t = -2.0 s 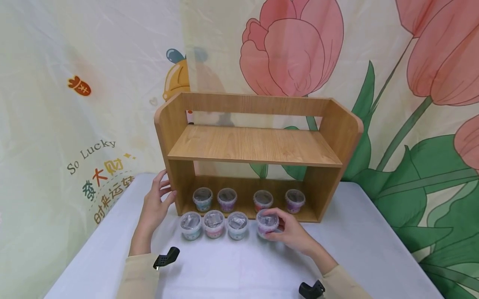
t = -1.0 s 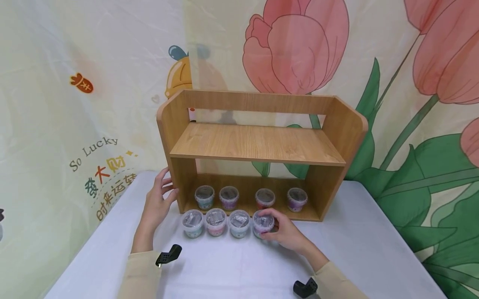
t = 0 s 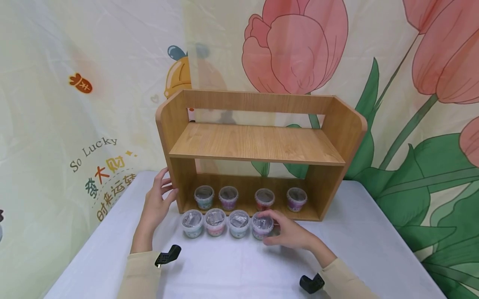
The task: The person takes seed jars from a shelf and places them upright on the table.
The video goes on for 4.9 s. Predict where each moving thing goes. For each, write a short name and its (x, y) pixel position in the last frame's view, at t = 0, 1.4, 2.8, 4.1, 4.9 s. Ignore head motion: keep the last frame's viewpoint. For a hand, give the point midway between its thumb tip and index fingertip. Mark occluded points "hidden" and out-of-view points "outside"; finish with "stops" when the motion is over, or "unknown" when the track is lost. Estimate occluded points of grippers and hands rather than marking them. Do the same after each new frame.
right hand: (258, 229) (239, 195) (198, 196) (192, 199) (190, 197)

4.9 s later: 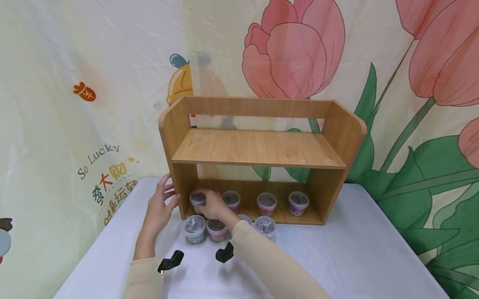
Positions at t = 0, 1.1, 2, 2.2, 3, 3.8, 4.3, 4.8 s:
clear seed jar with teal label: (198, 200) (251, 188) (291, 198) (294, 204) (296, 224) (290, 226) stops
right hand: (192, 202) (243, 190) (286, 202) (288, 207) (290, 228) (285, 232) stops

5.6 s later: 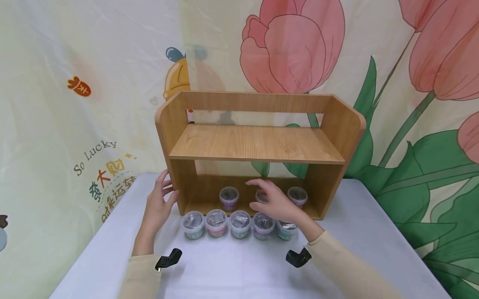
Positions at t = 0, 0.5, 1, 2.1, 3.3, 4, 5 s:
clear seed jar with purple label: (229, 198) (229, 198) (228, 197) (227, 197) (261, 189) (293, 193) (313, 208)
right hand: (247, 196) (227, 193) (222, 197) (221, 199) (253, 193) (287, 196) (308, 212)

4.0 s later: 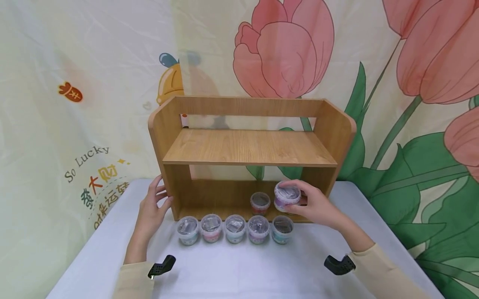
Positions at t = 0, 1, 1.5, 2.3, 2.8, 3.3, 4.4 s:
clear seed jar with purple label: (287, 196) (308, 211) (310, 220) (308, 227) stops
right hand: (281, 199) (303, 215) (305, 223) (303, 229) (302, 231) (302, 232) (294, 215)

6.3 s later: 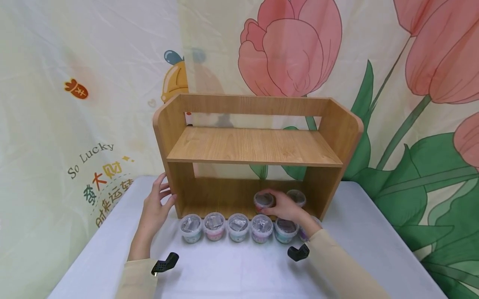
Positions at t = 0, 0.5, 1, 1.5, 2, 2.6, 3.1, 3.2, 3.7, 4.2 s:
clear seed jar with red label: (263, 201) (262, 201) (262, 202) (266, 195) (301, 196) (329, 205) (343, 217) (343, 219) (338, 226) (336, 230)
right hand: (258, 204) (258, 206) (257, 205) (260, 199) (297, 199) (325, 209) (338, 219) (338, 221) (334, 229) (332, 233)

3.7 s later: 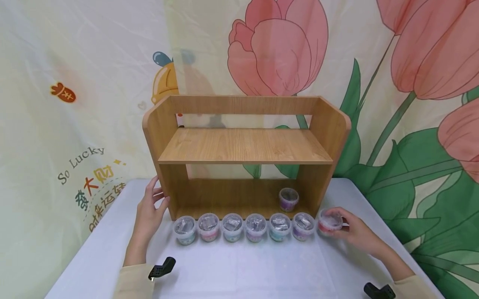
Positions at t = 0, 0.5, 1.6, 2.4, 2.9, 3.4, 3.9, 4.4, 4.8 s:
clear seed jar with purple label: (288, 199) (288, 199) (288, 199) (289, 198) (289, 198) (288, 198) (287, 194) (309, 198) (344, 203)
right hand: (326, 225) (325, 229) (306, 210) (284, 198) (283, 201) (283, 201) (281, 196) (305, 200) (338, 205)

